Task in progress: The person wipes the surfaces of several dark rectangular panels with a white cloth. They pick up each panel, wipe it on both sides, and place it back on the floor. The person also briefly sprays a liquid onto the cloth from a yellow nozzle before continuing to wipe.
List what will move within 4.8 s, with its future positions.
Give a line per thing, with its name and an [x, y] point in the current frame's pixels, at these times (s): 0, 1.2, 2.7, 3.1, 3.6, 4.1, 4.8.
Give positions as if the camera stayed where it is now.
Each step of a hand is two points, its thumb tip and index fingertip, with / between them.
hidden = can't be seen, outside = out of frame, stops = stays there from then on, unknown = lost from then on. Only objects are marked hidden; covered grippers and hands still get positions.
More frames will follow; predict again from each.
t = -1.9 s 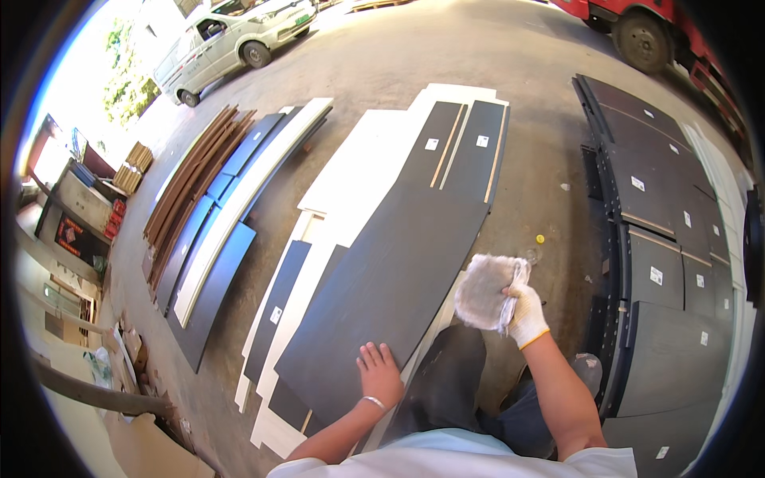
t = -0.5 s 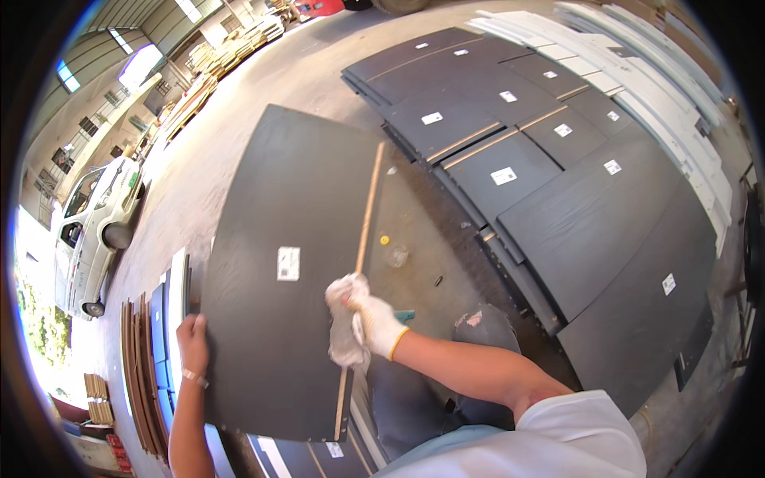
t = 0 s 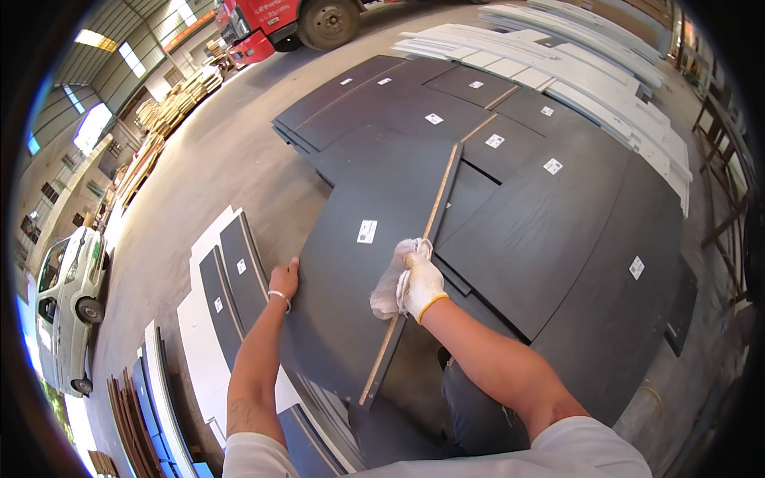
white cloth: [398, 278] [369, 305] [351, 270] [330, 294] [329, 309] [324, 335] [342, 354]
wide dark grooved panel: [368, 257] [447, 168] hidden hidden hidden hidden hidden
narrow dark grooved panel: [314, 445] [314, 445] [314, 445] [314, 445] [314, 445] [320, 467] [317, 448]
left hand: [297, 255]/[292, 269] [393, 225]/[360, 223] [334, 456]/[314, 450] outside outside [333, 398]/[311, 389] [312, 426]/[287, 429]
right hand: [407, 255]/[401, 261] [363, 302]/[361, 301] [358, 261]/[345, 253] [336, 298]/[329, 279] [334, 312]/[330, 292] [330, 338]/[321, 314] [347, 346]/[340, 339]

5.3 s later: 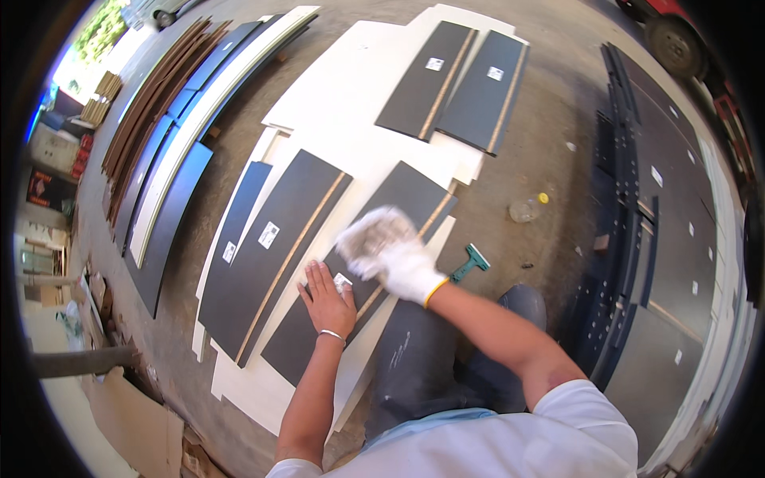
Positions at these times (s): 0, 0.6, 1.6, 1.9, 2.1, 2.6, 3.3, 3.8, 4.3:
white cloth: [374, 238] [397, 172] [404, 253] [420, 232] [416, 235] [418, 184] [297, 377] [271, 368] [313, 379]
narrow dark grooved panel: [356, 270] [354, 277] [357, 271] [358, 269] [358, 272] [355, 283] [371, 276] [372, 275] [371, 268]
right hand: [375, 254]/[368, 229] [391, 194]/[391, 172] [414, 269]/[401, 250] [424, 245]/[416, 223] [418, 246]/[415, 220] [419, 207]/[413, 189] [305, 387]/[292, 387] [295, 380]/[277, 379] [327, 378]/[317, 385]

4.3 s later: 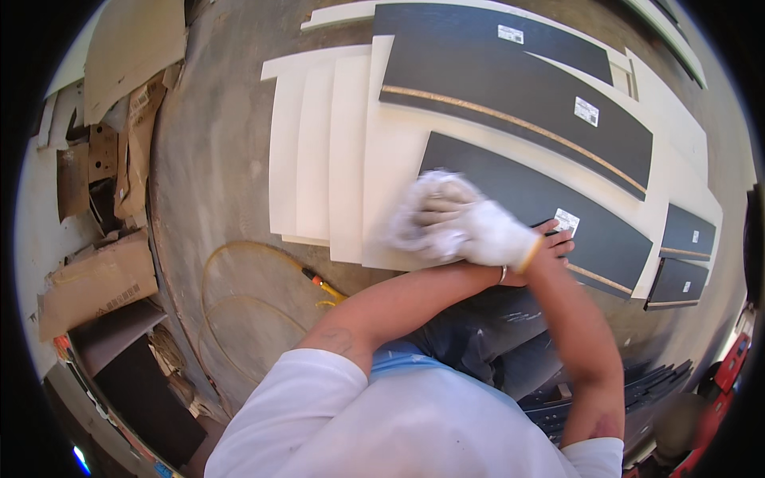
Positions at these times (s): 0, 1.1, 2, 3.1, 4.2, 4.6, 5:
white cloth: [428, 215] [435, 232] [499, 253] [572, 275] [503, 252] [637, 276] [539, 264]
narrow dark grooved panel: [550, 219] [548, 224] [547, 220] hidden [549, 225] [577, 233] [576, 235]
left hand: [546, 280]/[568, 263] [486, 162]/[506, 144] [483, 164]/[513, 150] unknown
right hand: [444, 237]/[421, 223] [437, 259]/[423, 239] [494, 279]/[492, 251] [560, 289]/[567, 267] [504, 288]/[498, 266] [619, 283]/[622, 275] [521, 286]/[528, 264]

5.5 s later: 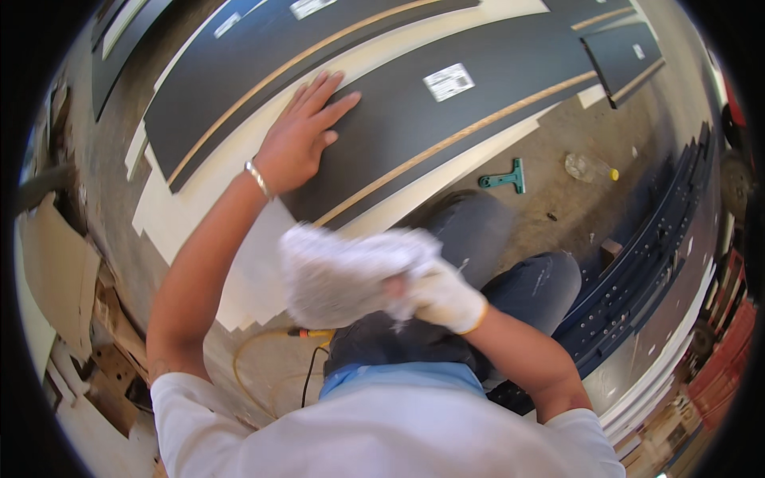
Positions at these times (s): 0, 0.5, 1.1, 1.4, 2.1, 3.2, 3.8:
white cloth: [353, 272] [600, 200] [593, 194] [445, 156] [595, 91] [546, 114] [608, 167]
narrow dark grooved panel: [439, 110] [442, 91] [467, 82] [461, 85] [459, 90] [413, 128] [415, 145]
left hand: [326, 129]/[356, 94] [476, 150]/[504, 124] [454, 143]/[481, 121] [424, 112]/[425, 70] [423, 122]/[435, 77] [404, 193]/[436, 160] [386, 223]/[410, 196]
right hand: [385, 289]/[358, 257] [609, 222]/[605, 201] [597, 211]/[599, 197] [457, 188]/[445, 154] [586, 114]/[589, 101] [547, 135]/[546, 121] [610, 180]/[615, 170]

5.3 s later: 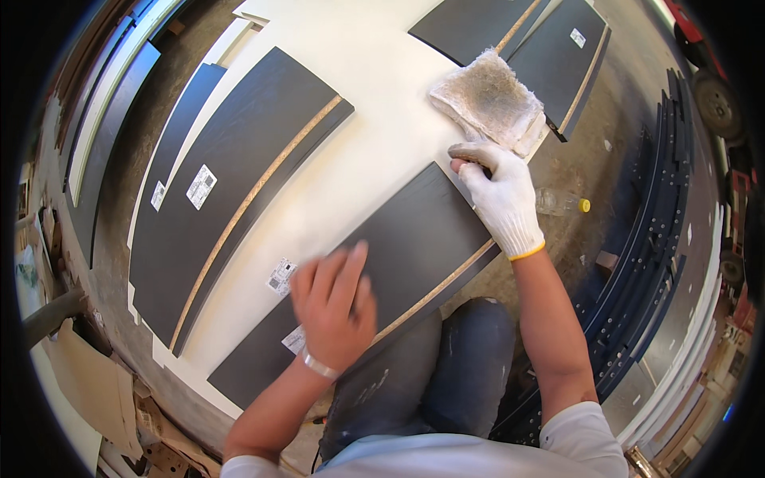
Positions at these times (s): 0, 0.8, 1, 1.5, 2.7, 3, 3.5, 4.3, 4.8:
white cloth: [488, 102] [488, 102] [488, 102] [488, 102] [488, 102] [488, 102] [488, 102] [488, 102] [547, 101]
narrow dark grooved panel: [359, 289] [381, 274] [379, 273] [369, 281] [371, 281] [371, 280] [374, 280] [357, 288] [357, 288]
left hand: [358, 282]/[360, 253] [380, 90]/[389, 86] [355, 81]/[364, 74] [292, 82]/[311, 73] [308, 83]/[325, 74] [302, 83]/[320, 73] [316, 79]/[331, 66] [314, 85]/[326, 71] [322, 61]/[332, 41]
right hand: [466, 163]/[458, 150] [457, 166]/[455, 164] [467, 167]/[461, 159] [473, 165]/[466, 157] [456, 166]/[464, 171] [457, 167]/[462, 174] [452, 166]/[460, 172] [501, 151]/[504, 141] [582, 121]/[571, 112]

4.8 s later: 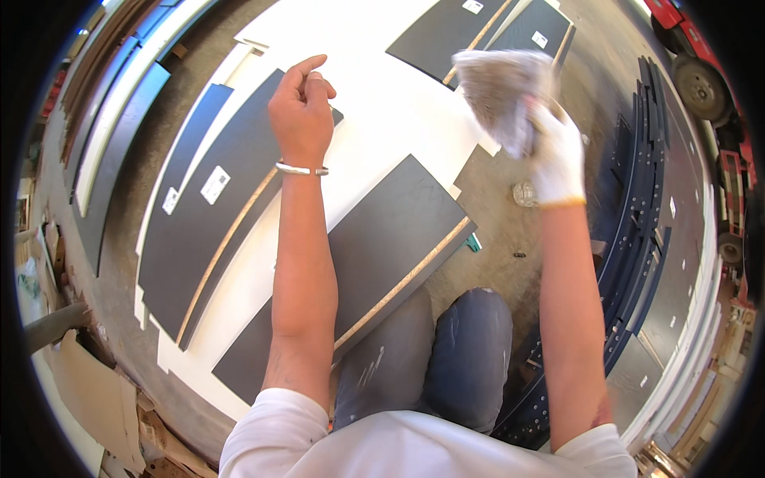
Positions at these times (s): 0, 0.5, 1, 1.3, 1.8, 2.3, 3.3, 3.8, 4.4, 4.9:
white cloth: [503, 94] [538, 221] [546, 190] [556, 194] [500, 221] [313, 238] [518, 228] [569, 241] [583, 207] [602, 211]
narrow dark grooved panel: [347, 275] [329, 282] [326, 300] [290, 228] [195, 263] [166, 327] [269, 274] [346, 230] stops
left hand: [317, 77]/[324, 61] [339, 339]/[308, 299] [301, 364]/[290, 335] [228, 248]/[225, 248] [148, 328]/[155, 340] [147, 381]/[159, 388] [210, 303]/[213, 307] [295, 228]/[282, 202] [498, 199]/[516, 160] [432, 232]/[458, 200]
right hand: [535, 106]/[527, 101] [565, 230]/[534, 192] [558, 200]/[541, 179] [584, 216]/[562, 188] [495, 238]/[487, 225] [341, 217]/[325, 210] [545, 245]/[518, 209] [590, 261]/[578, 231] [603, 227]/[595, 202] [618, 235]/[608, 205]

